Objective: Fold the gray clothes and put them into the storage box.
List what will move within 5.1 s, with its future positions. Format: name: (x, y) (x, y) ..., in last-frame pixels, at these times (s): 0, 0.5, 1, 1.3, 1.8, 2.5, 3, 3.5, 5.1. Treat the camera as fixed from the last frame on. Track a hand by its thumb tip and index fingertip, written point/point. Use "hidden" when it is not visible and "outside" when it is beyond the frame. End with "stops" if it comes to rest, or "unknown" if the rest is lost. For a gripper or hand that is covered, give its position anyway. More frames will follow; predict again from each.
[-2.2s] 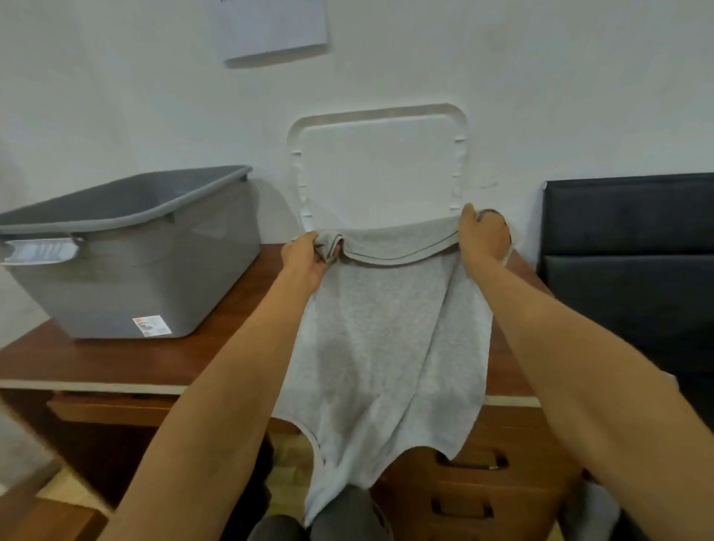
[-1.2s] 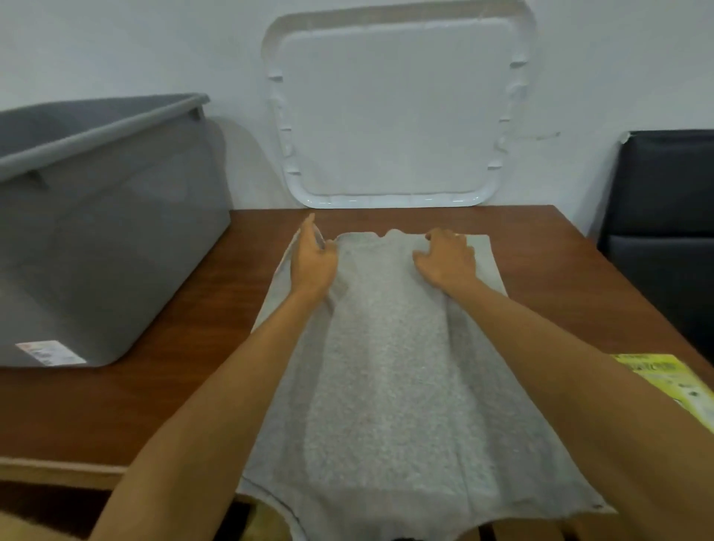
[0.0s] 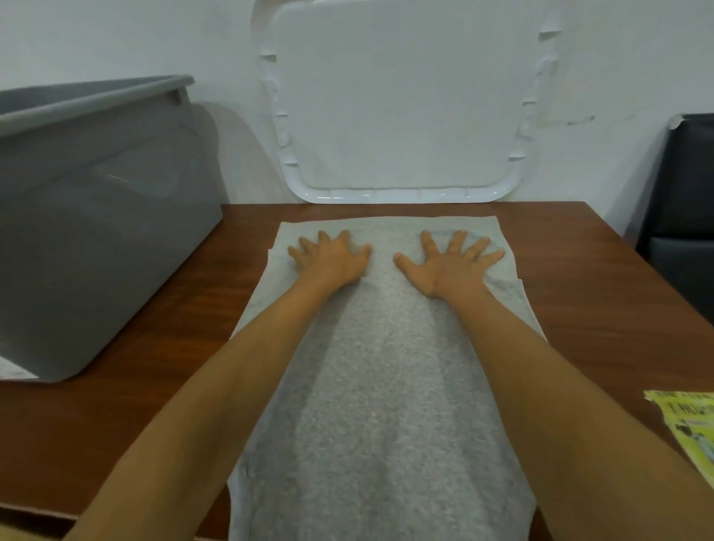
gray tank top: (385, 368) (389, 356) (389, 356) (386, 359) (386, 359) (386, 359) (378, 425) (375, 467) (379, 331)
left hand: (368, 246)/(344, 235) (366, 238)/(351, 224) (368, 233)/(347, 215) (363, 236)/(345, 225) (344, 336)/(323, 304) (289, 380)/(276, 351) outside outside (314, 288)/(309, 282)
right hand: (395, 254)/(430, 230) (406, 242)/(434, 223) (401, 240)/(431, 219) (397, 244)/(428, 226) (423, 311)/(466, 285) (444, 381)/(487, 356) outside outside (455, 294)/(462, 296)

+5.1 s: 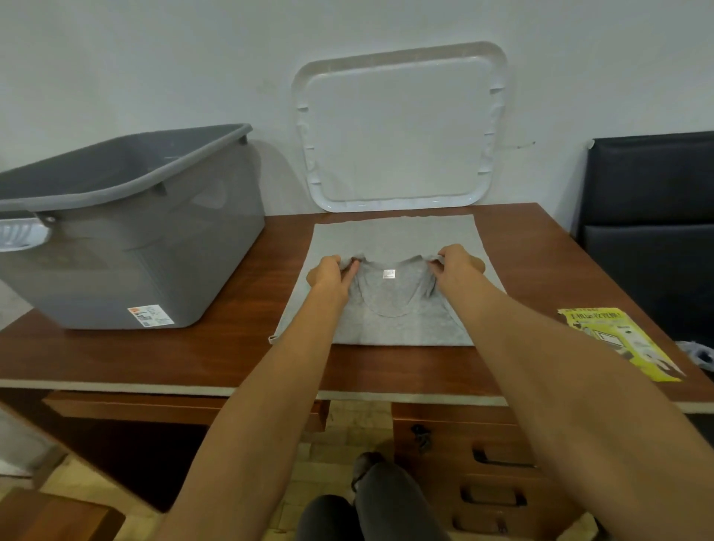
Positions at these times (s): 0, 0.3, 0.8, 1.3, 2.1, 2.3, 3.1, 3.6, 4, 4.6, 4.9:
gray tank top: (393, 284) (394, 283) (395, 283) (395, 283) (397, 295) (398, 291) (397, 267) (395, 253) (391, 251) (395, 259) (395, 270)
left hand: (349, 260)/(345, 258) (346, 251)/(346, 238) (379, 279)/(371, 259) (314, 297)/(282, 292) (272, 328)/(276, 329) (268, 313)/(278, 310) (290, 246)/(290, 237) (307, 224)/(304, 225) (316, 220)/(314, 222) (389, 240)/(384, 231) (388, 249)/(380, 237)
right hand: (440, 259)/(444, 259) (436, 245)/(443, 241) (403, 278)/(416, 260) (455, 290)/(483, 284) (517, 323)/(516, 323) (552, 311)/(562, 319) (499, 213)/(502, 228) (469, 214)/(472, 213) (461, 211)/(463, 209) (398, 235)/(405, 227) (394, 247)/(401, 233)

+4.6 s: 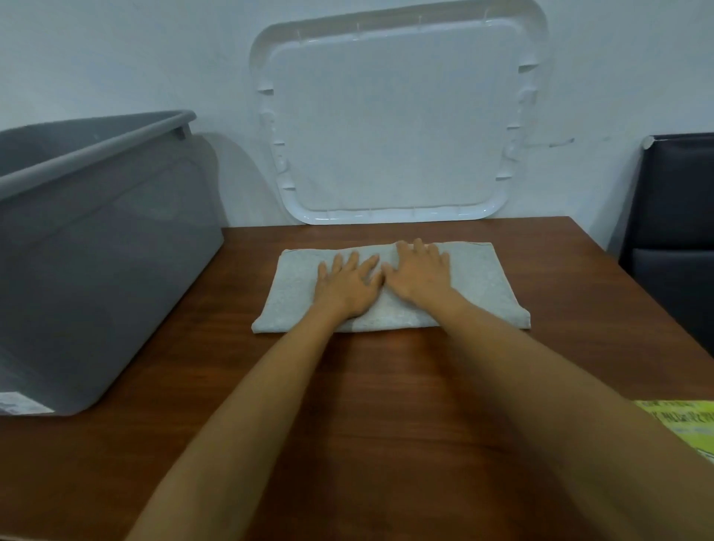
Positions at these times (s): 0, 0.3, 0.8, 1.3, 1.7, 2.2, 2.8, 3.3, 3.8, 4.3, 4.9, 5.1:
gray tank top: (388, 292) (387, 310) (386, 376) (401, 376) (390, 392) (389, 395) (381, 430) (419, 395) (462, 364) (462, 362) (425, 369) (432, 372)
left hand: (379, 270)/(374, 255) (377, 285)/(368, 264) (371, 348)/(352, 317) (278, 377)/(275, 370) (210, 395)/(196, 398) (200, 384)/(199, 366) (266, 325)/(262, 300) (360, 271)/(360, 273) (434, 256)/(441, 264) (444, 295)/(444, 277) (438, 317)/(410, 302) (397, 319)/(373, 330)
right hand: (392, 263)/(402, 250) (386, 281)/(396, 259) (383, 340)/(389, 307) (301, 401)/(303, 363) (167, 510)/(224, 445) (244, 531)/(245, 491) (323, 445)/(317, 435) (453, 383)/(449, 383) (533, 361)/(518, 359) (559, 373)/(556, 378) (462, 344)/(468, 342) (469, 337)/(472, 319)

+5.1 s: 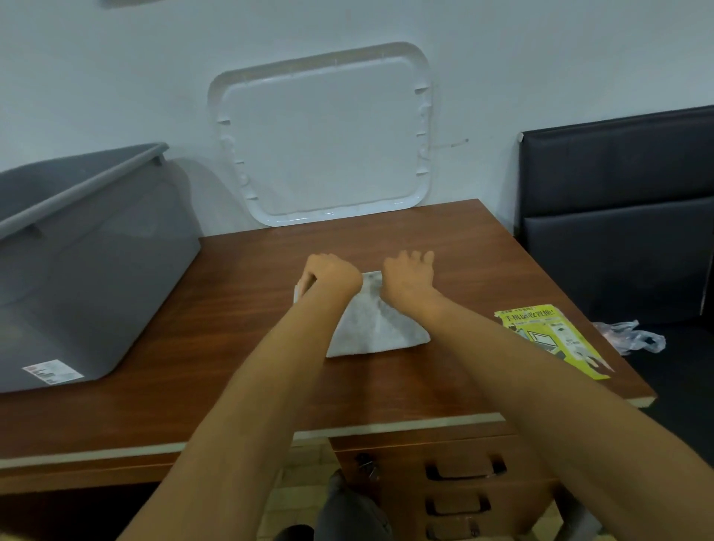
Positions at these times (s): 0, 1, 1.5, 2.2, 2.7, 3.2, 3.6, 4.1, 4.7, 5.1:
gray tank top: (368, 318) (352, 319) (352, 323) (316, 327) (297, 256) (171, 87) (20, 98) (52, 219) (97, 260) (97, 254)
left hand: (338, 281)/(322, 293) (326, 295)/(305, 279) (326, 324)/(294, 317) (270, 332)/(276, 336) (259, 252)/(258, 256) (98, 51)/(108, 70) outside outside/(11, 215) (46, 260)/(59, 268) (51, 258)/(56, 261)
right hand: (391, 288)/(394, 277) (366, 285)/(391, 265) (390, 314)/(412, 292) (347, 306)/(361, 296) (317, 225)/(334, 232) (199, 34)/(230, 60) (48, 34)/(76, 52) (70, 168)/(103, 191) (111, 239)/(141, 249) (106, 248)/(141, 250)

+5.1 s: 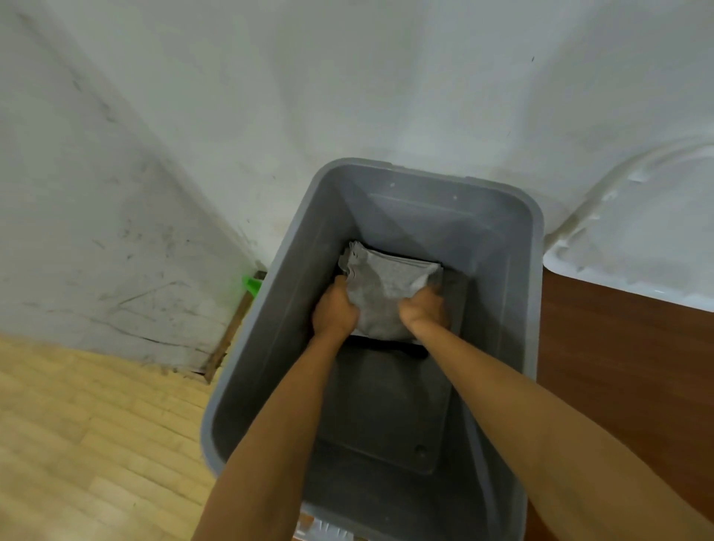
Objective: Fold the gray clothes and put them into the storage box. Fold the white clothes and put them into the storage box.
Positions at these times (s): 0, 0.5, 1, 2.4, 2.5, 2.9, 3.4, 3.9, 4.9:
left hand: (351, 295)/(348, 291) (339, 292)/(341, 272) (344, 309)/(331, 291) (379, 292)/(374, 269) (378, 296)/(373, 271) (411, 307)/(417, 266) (682, 397)/(659, 336) outside (530, 526)/(520, 501)
right hand: (404, 298)/(428, 295) (414, 285)/(436, 283) (416, 316)/(441, 303) (387, 292)/(405, 267) (388, 294)/(401, 267) (441, 313)/(438, 265) outside/(711, 348) outside (556, 527)/(563, 497)

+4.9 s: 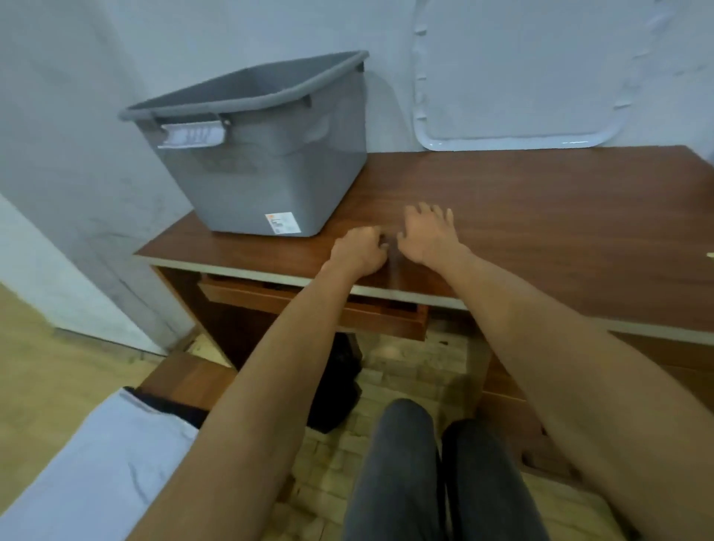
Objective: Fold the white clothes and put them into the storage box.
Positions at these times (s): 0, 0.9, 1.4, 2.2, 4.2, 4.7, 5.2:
white garment: (100, 474) outside outside outside outside (65, 339) (298, 283)
left hand: (384, 244)/(381, 240) (136, 538)/outside outside outside unknown
right hand: (402, 233)/(410, 221) (180, 494)/(184, 486) (195, 508)/(207, 473) (167, 514)/(193, 503) outside/(6, 285) (153, 210)/(167, 201) (379, 160)/(389, 156)

